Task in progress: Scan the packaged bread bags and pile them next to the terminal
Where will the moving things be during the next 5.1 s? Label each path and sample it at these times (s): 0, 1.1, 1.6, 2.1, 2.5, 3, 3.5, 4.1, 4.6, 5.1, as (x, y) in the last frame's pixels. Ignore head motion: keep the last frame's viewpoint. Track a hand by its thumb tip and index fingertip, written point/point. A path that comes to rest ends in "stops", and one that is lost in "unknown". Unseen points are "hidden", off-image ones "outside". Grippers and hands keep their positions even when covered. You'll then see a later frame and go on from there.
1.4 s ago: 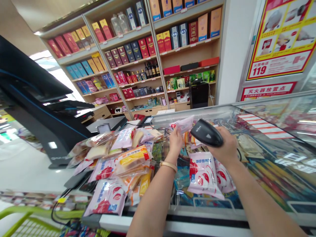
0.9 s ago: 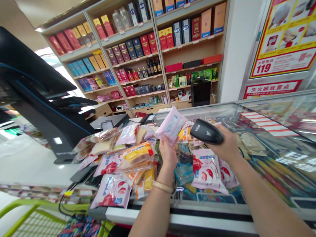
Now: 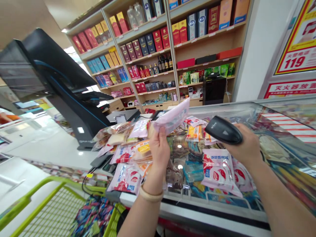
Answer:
black handheld barcode scanner: (224, 131) (230, 129) (226, 128) (225, 129) (225, 129) (222, 131) (218, 134) (220, 133) (222, 131) (222, 130)
pink bread bag: (172, 117) (140, 123) stops
pink bread bag: (195, 122) (195, 122) (196, 118) (194, 114) (196, 107) (195, 123) (192, 125) (165, 117) (166, 140) (176, 138)
left hand: (162, 126)/(166, 124) (175, 112)/(176, 101) (199, 124)/(195, 120) (197, 121)/(194, 118) (183, 120)/(185, 116) (178, 129)/(178, 131) (176, 129)/(178, 131) (150, 136)/(154, 126) (156, 154)/(166, 148) (170, 149)/(172, 148)
right hand: (219, 137)/(224, 131) (227, 135)/(231, 130) (225, 134)/(228, 129) (224, 134)/(225, 129) (223, 135)/(226, 129) (220, 136)/(223, 130) (220, 139)/(220, 135) (217, 138)/(221, 132) (220, 137)/(222, 132) (222, 136)/(222, 131)

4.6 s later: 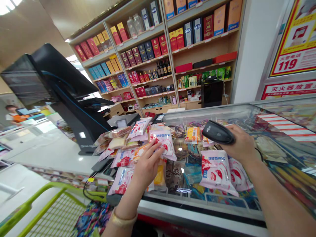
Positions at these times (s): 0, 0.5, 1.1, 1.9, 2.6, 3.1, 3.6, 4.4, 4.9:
black handheld barcode scanner: (218, 133) (218, 132) (218, 132) (217, 133) (216, 133) (216, 134) (217, 133) (225, 128) (225, 128)
pink bread bag: (163, 142) (173, 140) (185, 144) stops
orange-label toast bag: (193, 134) (193, 134) (193, 132) (194, 131) (183, 127) (178, 126) (174, 128) (173, 130) (179, 139)
left hand: (155, 157)/(165, 150) (169, 152)/(171, 151) (201, 145)/(195, 131) (188, 136)/(192, 135) (175, 132)/(175, 133) (180, 137)/(173, 128) (175, 135)/(170, 129) (185, 146)/(184, 130) (217, 189)/(223, 159)
right hand: (216, 139)/(219, 133) (219, 138)/(219, 132) (219, 137)/(220, 133) (217, 139)/(218, 134) (215, 139)/(218, 134) (213, 140)/(215, 135) (214, 139)/(215, 133) (221, 134)/(226, 131) (221, 134)/(227, 131)

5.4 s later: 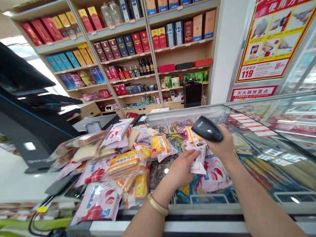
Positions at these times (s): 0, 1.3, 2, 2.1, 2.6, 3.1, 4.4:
black handheld barcode scanner: (207, 129) (197, 138) (199, 136) (199, 136) (204, 130) (205, 129) (202, 135)
pink bread bag: (198, 159) hidden (160, 132) (158, 135) (154, 140) stops
pink bread bag: (214, 173) (214, 173) (214, 173) (214, 173) (214, 173) (213, 164) (170, 132)
right hand: (204, 135)/(209, 132) (200, 142)/(198, 138) (198, 142)/(199, 137) (197, 142)/(200, 137) (204, 136)/(206, 132) (205, 136)/(207, 132) (202, 140)/(203, 136)

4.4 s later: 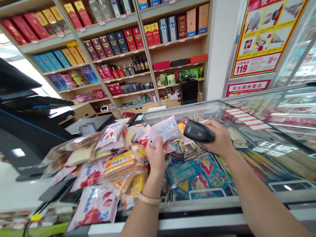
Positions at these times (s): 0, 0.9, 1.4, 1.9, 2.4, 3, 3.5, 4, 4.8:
black handheld barcode scanner: (198, 132) (201, 129) (203, 127) (202, 128) (212, 124) (195, 136) (191, 138) (196, 133) (212, 119)
pink bread bag: (165, 130) (144, 135) (142, 138) stops
orange-label toast bag: (182, 128) (182, 128) (179, 131) (181, 129) (176, 132) (160, 123) (157, 124) (138, 124) (140, 137)
left hand: (162, 135)/(157, 133) (157, 143)/(154, 133) (186, 152)/(188, 142) (183, 148)/(181, 133) (174, 137)/(159, 126) (166, 135)/(148, 125) (162, 137)/(145, 128) (148, 140)/(147, 124) (192, 149)/(194, 143)
right hand: (199, 137)/(200, 133) (200, 135)/(202, 131) (204, 133)/(204, 129) (203, 133)/(203, 130) (208, 131)/(213, 125) (190, 142)/(191, 137) (186, 146)/(186, 137) (192, 139)/(194, 132) (207, 126)/(215, 125)

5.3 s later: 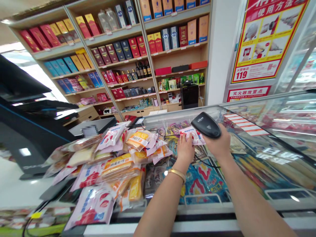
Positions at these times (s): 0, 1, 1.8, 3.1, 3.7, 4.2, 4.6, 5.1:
black handheld barcode scanner: (206, 125) (202, 130) (199, 134) (220, 121) (218, 122) (217, 122) (215, 123) (202, 131)
pink bread bag: (192, 136) (165, 130) (163, 132) (135, 139) stops
pink bread bag: hidden hidden hidden (204, 134) (202, 131) (203, 131) (179, 128) (166, 127)
left hand: (191, 146)/(191, 134) (166, 135)/(164, 132) (162, 137)/(161, 135) (206, 147)/(201, 133) (202, 143)/(204, 138) (197, 139)/(199, 137) (172, 134)/(171, 135) (159, 138)/(155, 142)
right hand: (202, 132)/(209, 130) (200, 137)/(203, 131) (200, 139)/(200, 136) (216, 128)/(222, 126) (214, 128)/(220, 126) (214, 128)/(219, 127) (211, 130)/(217, 127) (200, 138)/(203, 135)

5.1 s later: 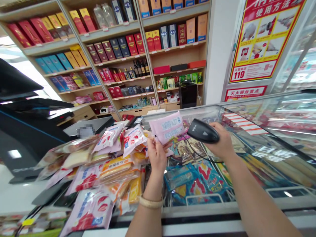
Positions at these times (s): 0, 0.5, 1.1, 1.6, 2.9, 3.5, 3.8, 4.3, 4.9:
black handheld barcode scanner: (203, 131) (205, 130) (203, 132) (202, 133) (197, 136) (197, 137) (196, 137) (199, 134) (206, 141)
pink bread bag: (167, 127) (165, 126) (124, 136) (123, 142) (123, 142) (123, 142) (124, 138) (158, 131) (167, 137)
left hand: (159, 138)/(155, 142) (158, 139)/(155, 144) (124, 145)/(119, 148) (117, 156)/(108, 155) (119, 171)/(114, 164) (126, 145)/(122, 138) (126, 145)/(119, 137) (161, 140)/(152, 130) (166, 146)/(163, 135)
right hand: (201, 138)/(204, 134) (203, 137)/(205, 132) (202, 138)/(205, 133) (201, 138)/(203, 135) (195, 141)/(197, 137) (195, 141)/(197, 137) (195, 141)/(197, 138) (199, 138)/(200, 135) (206, 144)/(205, 140)

